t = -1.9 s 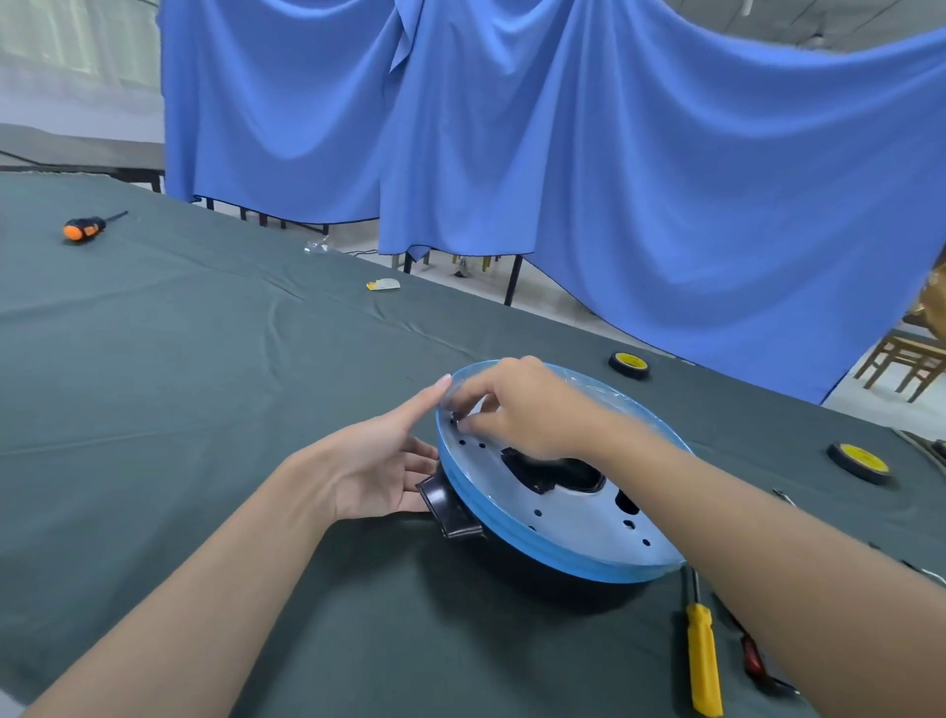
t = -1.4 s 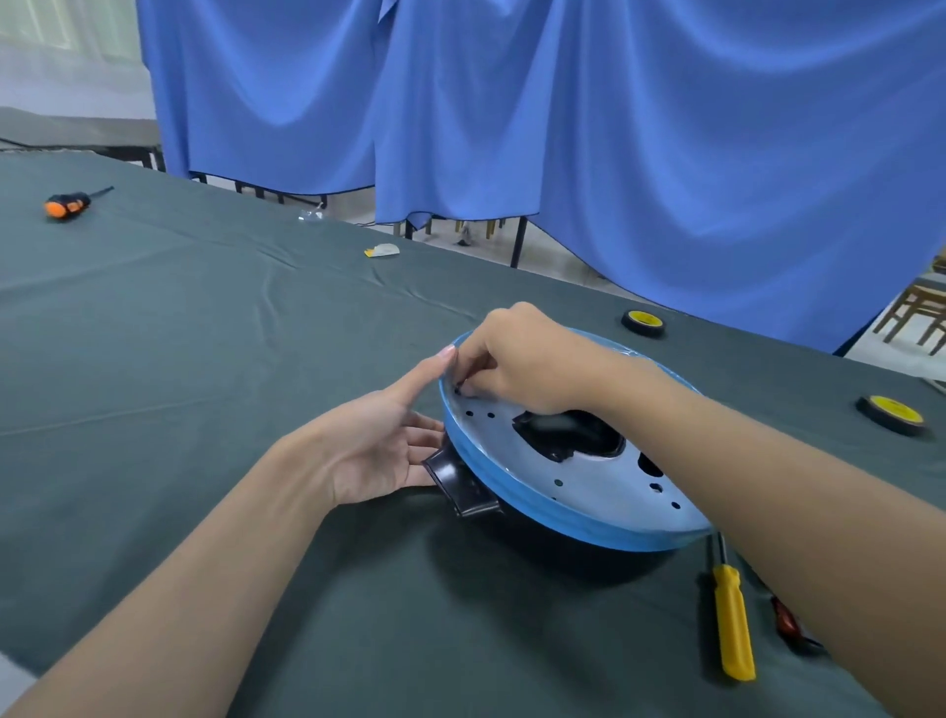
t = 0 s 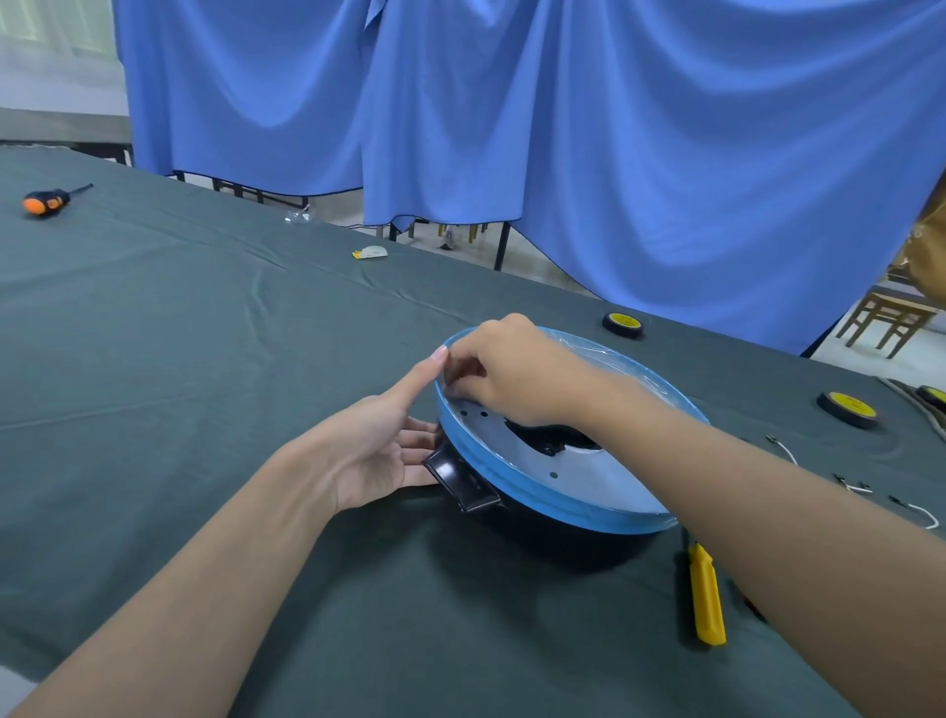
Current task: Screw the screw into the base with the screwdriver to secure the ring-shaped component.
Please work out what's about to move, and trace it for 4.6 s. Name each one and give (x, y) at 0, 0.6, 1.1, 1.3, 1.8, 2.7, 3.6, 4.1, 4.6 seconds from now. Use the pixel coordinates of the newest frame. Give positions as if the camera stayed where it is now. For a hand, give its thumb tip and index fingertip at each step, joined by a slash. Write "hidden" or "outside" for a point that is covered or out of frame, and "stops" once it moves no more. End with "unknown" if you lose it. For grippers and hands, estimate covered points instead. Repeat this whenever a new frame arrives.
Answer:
blue-rimmed metal ring plate on black base: (569, 441) (567, 441) (558, 437) (547, 428) (522, 436) (504, 419) (513, 405) (534, 416) (539, 418)
yellow-handled screwdriver: (702, 571) (702, 571) (702, 571) (702, 571) (702, 571) (702, 377) (486, 275) (476, 280) (474, 287)
small metal screw: hidden hidden (438, 423) (438, 423) (438, 423) (438, 423) (438, 423) (438, 423) (436, 357)
left hand: (455, 358)/(462, 428) (452, 358)/(459, 428) (457, 367)/(447, 427) (442, 367)/(433, 419) (408, 377)/(396, 428) (399, 363)/(393, 418) (415, 330)/(429, 383) (431, 349)/(439, 402) (439, 343)/(439, 399)
right hand: (456, 379)/(450, 395) (455, 379)/(445, 393) (505, 353)/(517, 372) (633, 369)/(636, 392) (727, 472)/(718, 488) (697, 369)/(708, 378) (489, 252)/(502, 230) (478, 255)/(480, 216) (475, 262)/(475, 219)

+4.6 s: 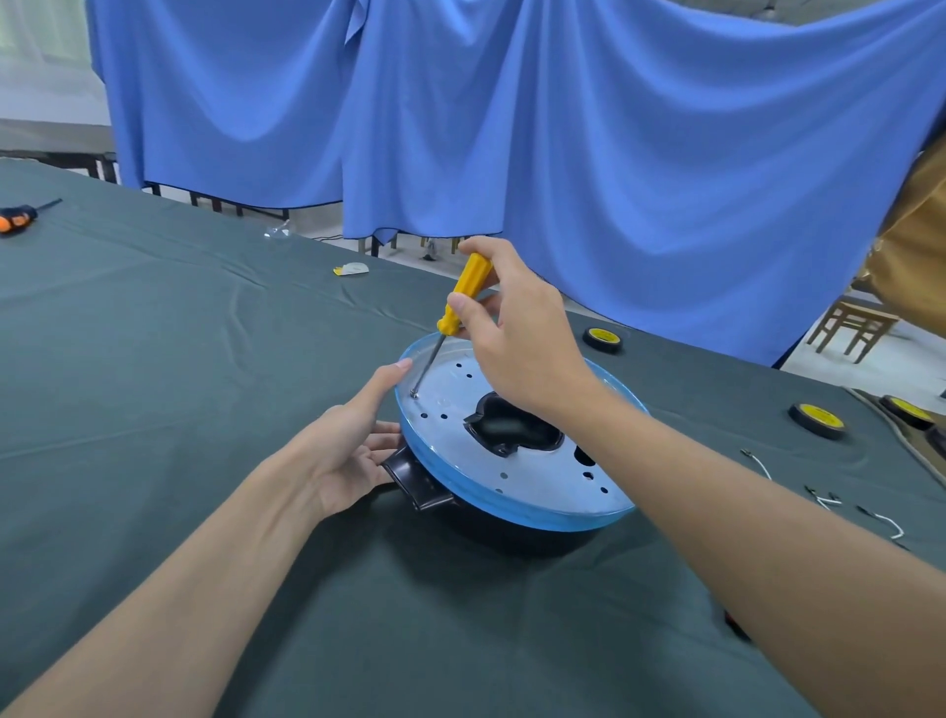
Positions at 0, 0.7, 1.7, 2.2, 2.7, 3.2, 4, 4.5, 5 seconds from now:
yellow-handled screwdriver: (454, 314) (441, 313) (425, 316) (424, 310) (429, 320) (428, 329) (419, 328) (432, 319) (428, 316)
right hand: (455, 289)/(454, 247) (439, 289)/(434, 257) (389, 272)/(413, 274) (415, 273)/(415, 267) (424, 291)/(435, 289) (417, 303)/(435, 306) (408, 309)/(416, 307) (429, 298)/(444, 320) (408, 286)/(438, 290)

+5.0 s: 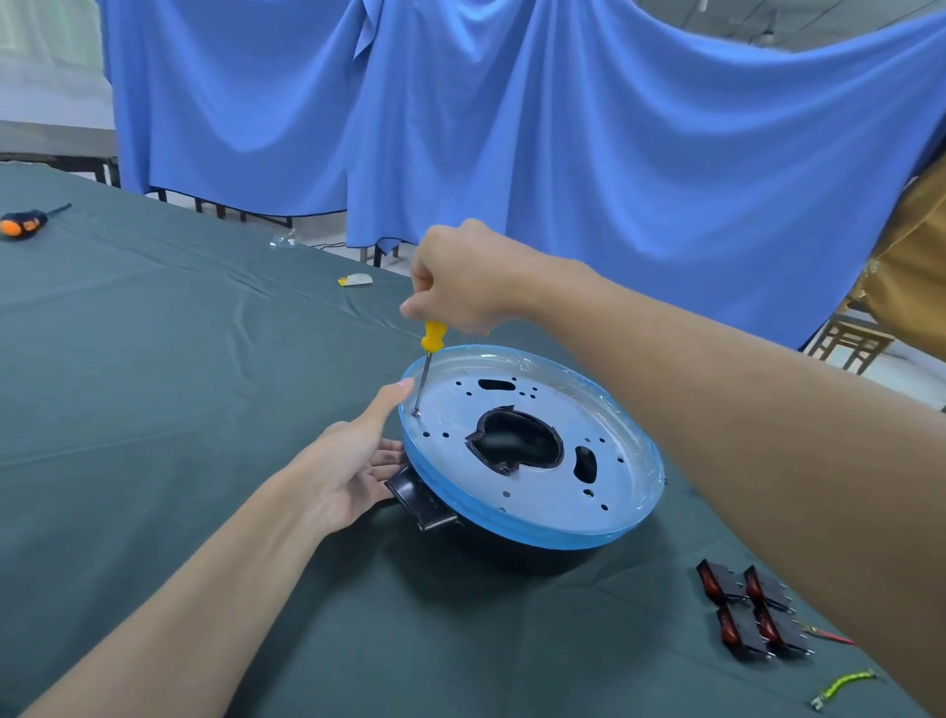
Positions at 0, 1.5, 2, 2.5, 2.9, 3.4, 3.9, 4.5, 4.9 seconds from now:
blue-rimmed metal ring plate on black base: (528, 453) (541, 491) stops
yellow-handled screwdriver: (435, 333) (439, 385) (433, 387) (445, 384) (436, 383) (435, 385) (439, 386) (434, 391) (431, 382)
small metal screw: (417, 413) (422, 475) stops
left hand: (419, 388)/(416, 443) (408, 429)/(437, 425) (438, 413)/(439, 410) (443, 422)/(446, 426) (434, 418)/(429, 434) (433, 416)/(435, 430) (441, 419)/(434, 414) (442, 421)/(430, 421) (434, 410)/(437, 428)
right hand: (415, 303)/(445, 307) (426, 360)/(441, 348) (396, 351)/(429, 343) (424, 344)/(451, 356) (421, 351)/(432, 363) (418, 368)/(430, 363) (420, 339)/(457, 343) (405, 349)/(443, 355) (435, 353)/(422, 355)

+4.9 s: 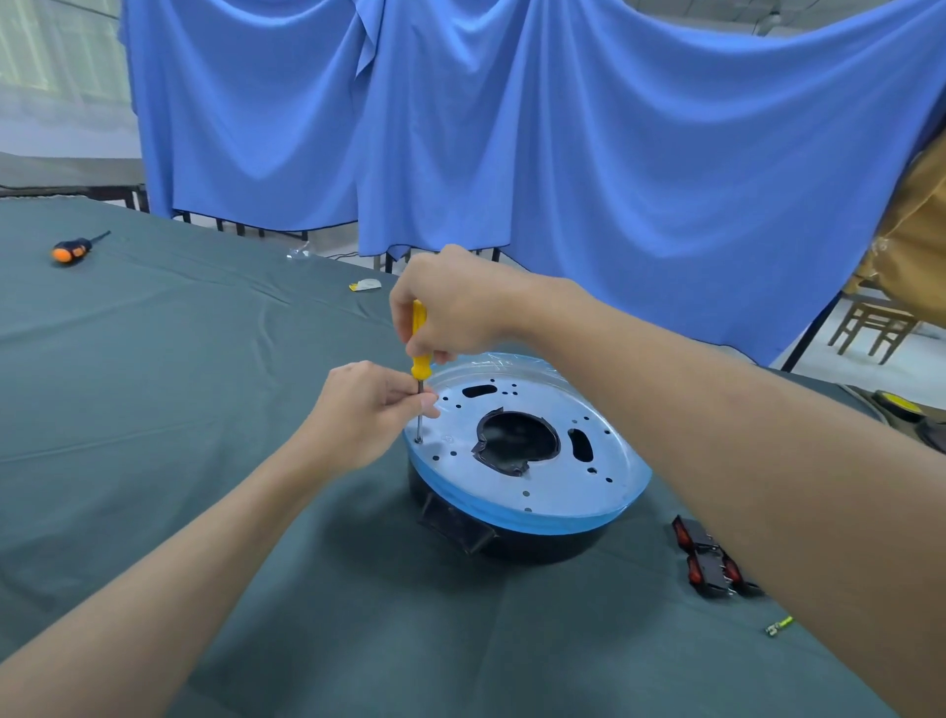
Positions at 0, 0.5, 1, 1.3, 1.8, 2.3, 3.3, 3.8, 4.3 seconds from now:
yellow-handled screwdriver: (421, 363) (440, 368) (436, 366) (442, 368) (438, 355) (440, 364) (433, 369) (429, 372) (424, 375)
left hand: (429, 391)/(433, 406) (423, 413)/(430, 395) (415, 361)/(439, 375) (431, 360)/(454, 374) (439, 375)/(458, 376) (438, 377)/(459, 378) (441, 377)/(457, 380) (437, 387)/(435, 391) (445, 385)/(445, 400)
right hand: (424, 339)/(413, 340) (456, 350)/(435, 362) (445, 354)/(422, 359) (441, 345)/(434, 361) (432, 333)/(431, 350) (434, 341)/(434, 357) (430, 353)/(436, 356) unknown

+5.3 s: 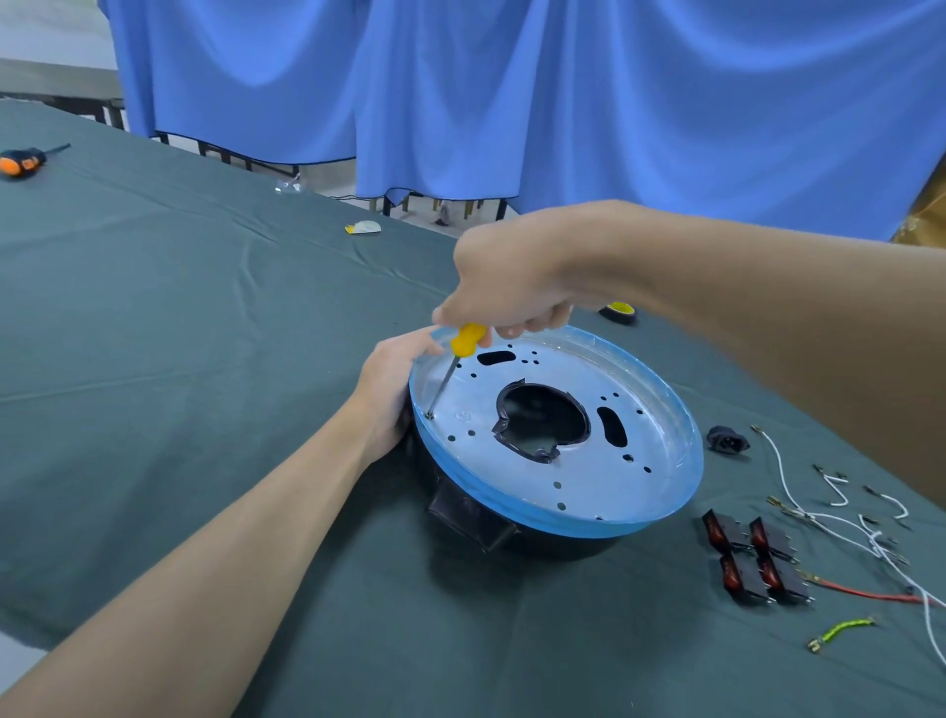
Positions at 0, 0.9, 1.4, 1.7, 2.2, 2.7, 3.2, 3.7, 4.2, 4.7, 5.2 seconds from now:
yellow-handled screwdriver: (467, 340) (454, 339) (448, 333) (458, 343) (444, 341) (441, 339) (446, 350) (457, 342) (472, 338) (450, 338) (446, 340)
left hand: (453, 352)/(477, 351) (445, 354)/(461, 362) (452, 352)/(451, 365) (454, 350)/(452, 367) (451, 356)/(447, 367) (451, 352)/(435, 369) (449, 350)/(441, 359) (450, 351)/(445, 358) (445, 357)/(470, 354) (444, 356)/(428, 368) (453, 353)/(440, 371)
right hand: (457, 316)/(499, 334) (448, 333)/(460, 316) (453, 285)/(472, 321) (445, 333)/(474, 332) (408, 309)/(458, 326) (390, 306)/(443, 302) (411, 324)/(471, 319) (459, 321)/(458, 344) (472, 311)/(474, 331) (450, 329)/(452, 334) (441, 331)/(450, 326)

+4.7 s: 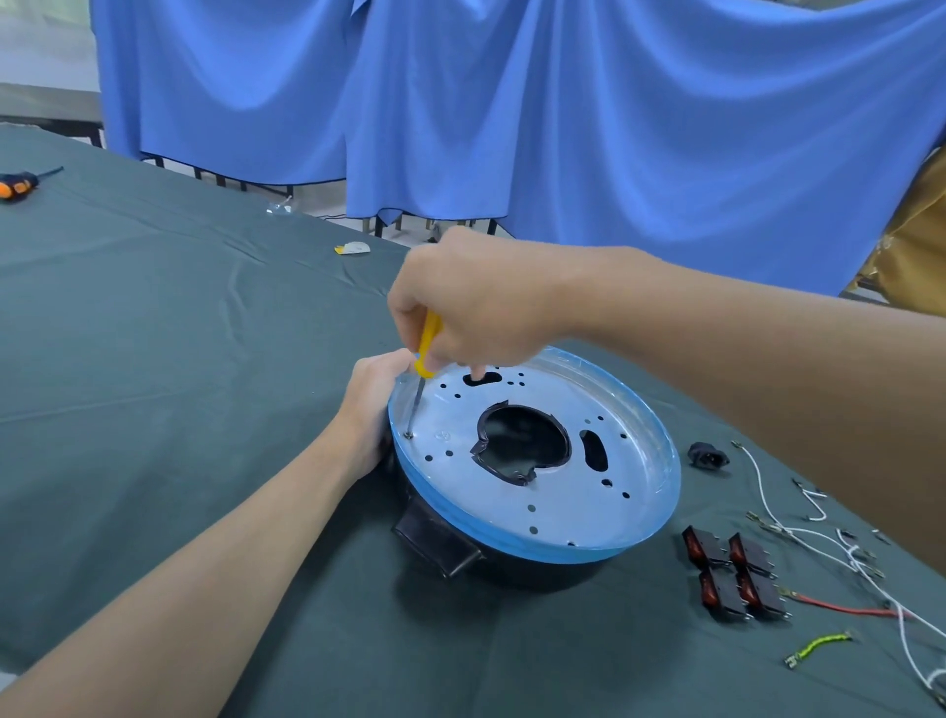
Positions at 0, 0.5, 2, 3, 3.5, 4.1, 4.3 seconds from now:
left hand: (426, 376)/(409, 388) (435, 373)/(420, 392) (438, 372)/(429, 379) (437, 371)/(414, 394) (440, 373)/(410, 383) (428, 378)/(391, 388) (416, 376)/(379, 364)
right hand: (428, 351)/(429, 356) (418, 353)/(428, 348) (407, 351)/(426, 342) (438, 350)/(465, 376) (416, 232)/(470, 297) (436, 264)/(468, 284) (444, 252)/(383, 313)

